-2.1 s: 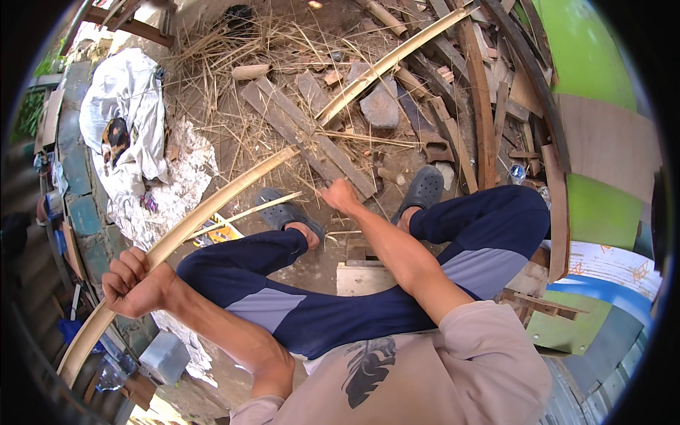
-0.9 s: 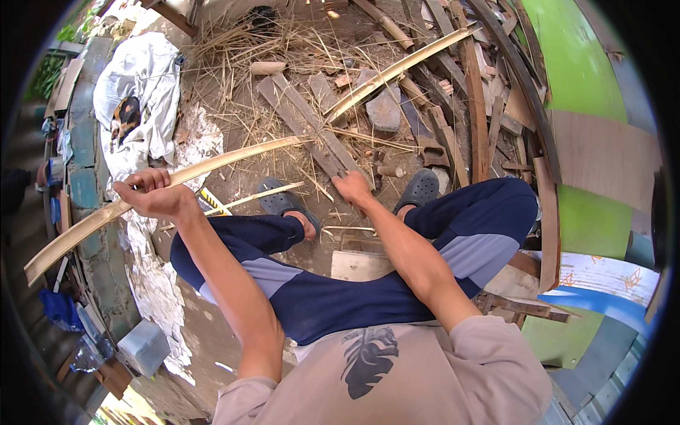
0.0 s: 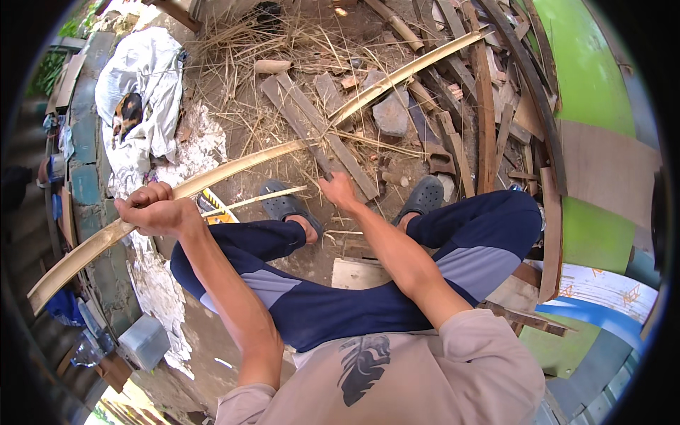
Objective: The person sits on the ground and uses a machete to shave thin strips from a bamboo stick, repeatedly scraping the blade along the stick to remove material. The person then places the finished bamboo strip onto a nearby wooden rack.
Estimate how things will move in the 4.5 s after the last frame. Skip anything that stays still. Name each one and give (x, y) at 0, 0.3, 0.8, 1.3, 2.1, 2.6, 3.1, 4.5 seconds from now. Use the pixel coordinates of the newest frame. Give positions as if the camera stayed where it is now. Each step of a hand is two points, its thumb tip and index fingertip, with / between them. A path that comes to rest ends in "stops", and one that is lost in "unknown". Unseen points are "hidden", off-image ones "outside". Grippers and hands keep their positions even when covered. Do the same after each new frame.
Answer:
machete with wooden handle: (314, 152) (305, 159) (313, 154) (318, 150) (320, 154) (300, 154) (320, 155) (322, 157)
left hand: (114, 202)/(144, 206) (115, 198)/(145, 201) (117, 199)/(144, 200) (117, 195)/(148, 198) (113, 250)/(143, 205) (111, 244)/(144, 202) (112, 238)/(143, 203) (111, 232)/(146, 197)

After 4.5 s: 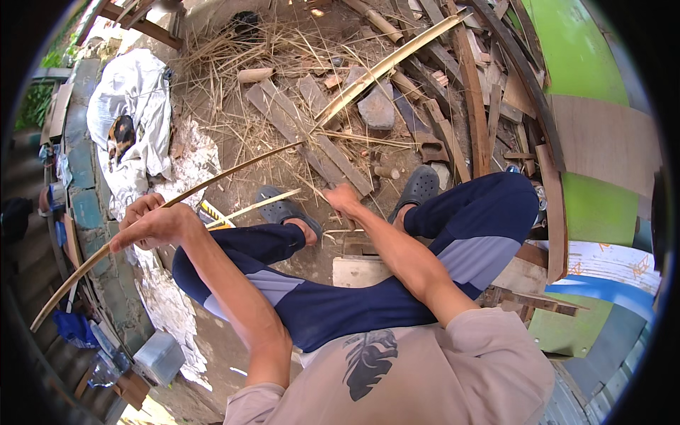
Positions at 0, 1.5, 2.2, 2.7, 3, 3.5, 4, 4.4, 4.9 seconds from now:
machete with wooden handle: (312, 163) (294, 160) (258, 163) (319, 162) (261, 163) (309, 159) (320, 166) (315, 166) (313, 168)
left hand: (112, 257)/(142, 221) (113, 267)/(135, 204) (114, 271)/(141, 214) (112, 271)/(141, 213) (111, 270)/(140, 213) (112, 267)/(138, 211) (114, 268)/(139, 213) stops
right hand: (324, 192)/(332, 200) (310, 190)/(318, 190) (287, 192)/(297, 191) (336, 190)/(344, 190) (292, 189)/(301, 191) (321, 188)/(327, 188) (335, 191)/(344, 191) (332, 196)/(340, 196) (329, 198)/(337, 200)

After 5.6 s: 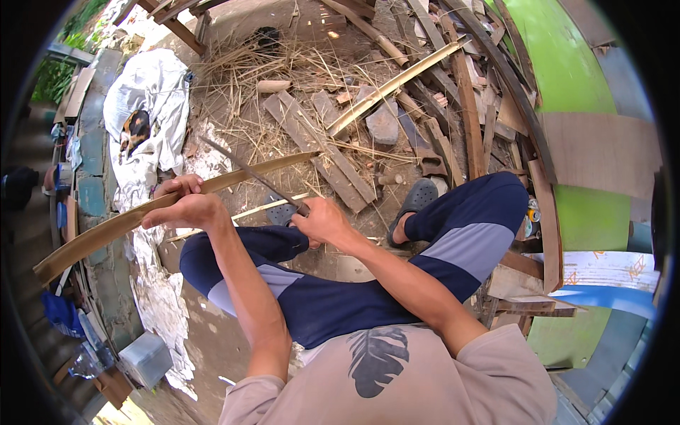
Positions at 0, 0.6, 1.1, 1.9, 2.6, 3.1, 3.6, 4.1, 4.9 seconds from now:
split bamboo strip: (189, 191) (189, 193) (190, 190) (190, 188) (192, 181) (203, 186) (206, 182) stops
machete with wooden handle: (262, 181) (314, 187) (296, 183) (286, 182) (277, 174) (296, 179) (317, 170) (335, 178) (264, 178)
left hand: (142, 234)/(177, 187) (148, 229)/(186, 181) (148, 229)/(187, 179) (149, 229)/(190, 180) (148, 221)/(188, 173) (143, 234)/(176, 187) (145, 232)/(181, 185) stops
right hand: (298, 216)/(306, 217) (330, 217)/(340, 219) (319, 219)/(326, 221) (312, 220)/(321, 220) (309, 215)/(316, 215) (316, 214)/(324, 214) (332, 203)/(340, 204) (346, 202)/(355, 205) (301, 214)/(309, 215)

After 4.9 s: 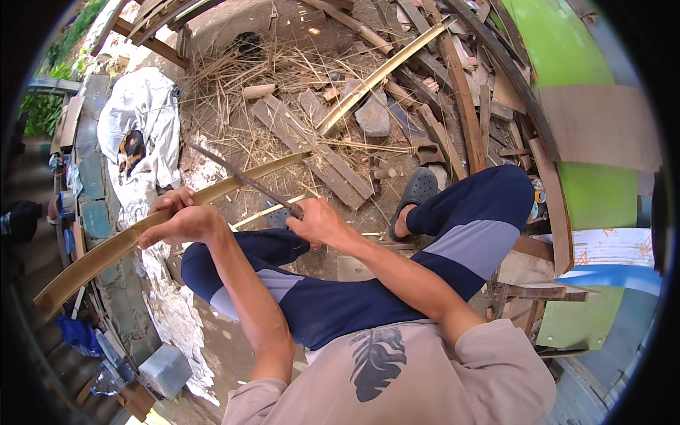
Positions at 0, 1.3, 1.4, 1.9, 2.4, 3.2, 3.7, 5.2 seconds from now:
split bamboo strip: (191, 200) (193, 198) (194, 199) (192, 194) (195, 197) (187, 185) (176, 201) (305, 117)
machete with wooden handle: (255, 186) (295, 174) (318, 172) (297, 173) (314, 173) (290, 172) (327, 175) (360, 84)
left hand: (141, 255)/(169, 204) (138, 255)/(168, 205) (140, 256)/(169, 205) (134, 246)/(164, 197) (134, 255)/(160, 207) (124, 237)/(154, 191) (122, 245)/(145, 200) (323, 154)/(339, 152)
right hand: (295, 218)/(304, 218) (314, 204)/(323, 207) (332, 198)/(340, 201) (321, 200)/(328, 202) (328, 203)/(335, 205) (311, 203)/(319, 204) (342, 195)/(352, 194) (331, 158)/(339, 152)

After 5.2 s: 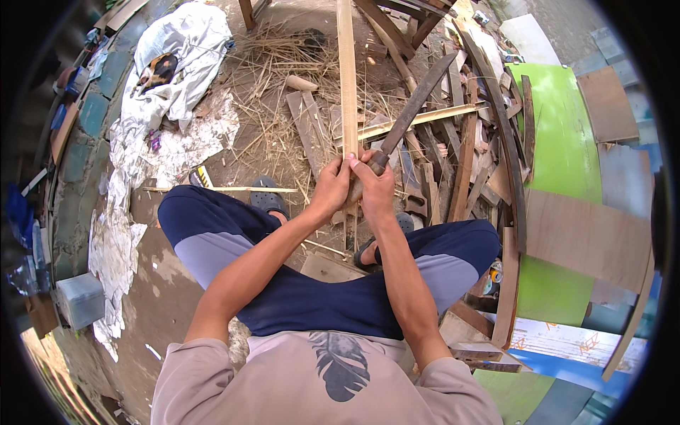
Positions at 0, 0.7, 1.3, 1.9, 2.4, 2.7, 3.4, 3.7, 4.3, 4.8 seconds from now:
split bamboo strip: (350, 119) (309, 115) (346, 135) (346, 133) (350, 140) (351, 140) (359, 151) (351, 158) (332, 144) (342, 134)
machete with wooden handle: (407, 116) (402, 103) (324, 160) (325, 152) (355, 128) (356, 130) (434, 88) (442, 80) (494, 116) (330, 152)
left hand: (348, 155)/(358, 161) (309, 129)/(324, 138) (331, 160)/(334, 174) (332, 154)/(334, 170) (337, 154)/(337, 177) (335, 156)/(334, 180) (308, 191)/(306, 218) (299, 204)/(297, 231) (277, 208)/(278, 237) (315, 164)/(318, 193)
right hand: (355, 160)/(364, 158) (385, 172)/(394, 172) (367, 188)/(380, 186) (367, 179)/(377, 177) (387, 169)/(395, 167) (392, 167)/(398, 164) (466, 121)/(470, 119) (468, 119)/(471, 119) (497, 138)/(496, 147) (376, 187)/(389, 184)

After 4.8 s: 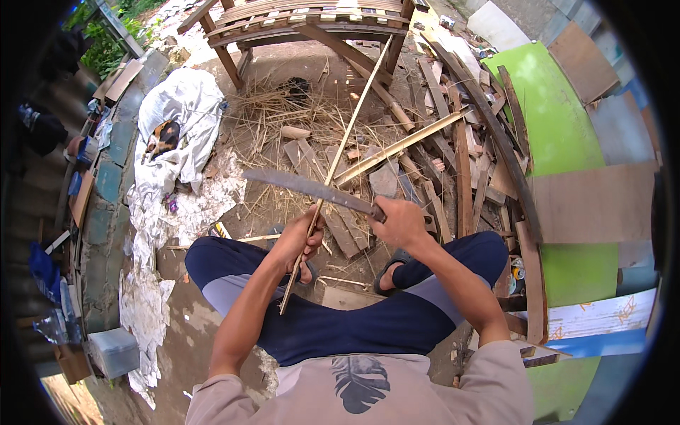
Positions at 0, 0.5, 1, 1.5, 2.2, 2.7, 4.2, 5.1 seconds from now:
split bamboo strip: (330, 175) (334, 183) (336, 189) (335, 185) (329, 188) (340, 190) (372, 191) (385, 187)
machete with wooden handle: (324, 193) (331, 179) (342, 166) (313, 213) (326, 186) (358, 149) (463, 109) (464, 122)
left hand: (312, 207)/(320, 231) (316, 213)/(320, 237) (315, 220)/(317, 245) (318, 217)/(320, 239) (312, 213)/(317, 238) (316, 223)/(316, 248) (326, 239)/(324, 266) (356, 207)/(366, 228)
right hand: (372, 216)/(383, 210) (373, 209)/(382, 203) (386, 190)/(394, 187) (368, 222)/(375, 216) (374, 202)/(383, 199) (399, 177)/(405, 174) (446, 126)/(443, 138) (431, 126)/(429, 130)

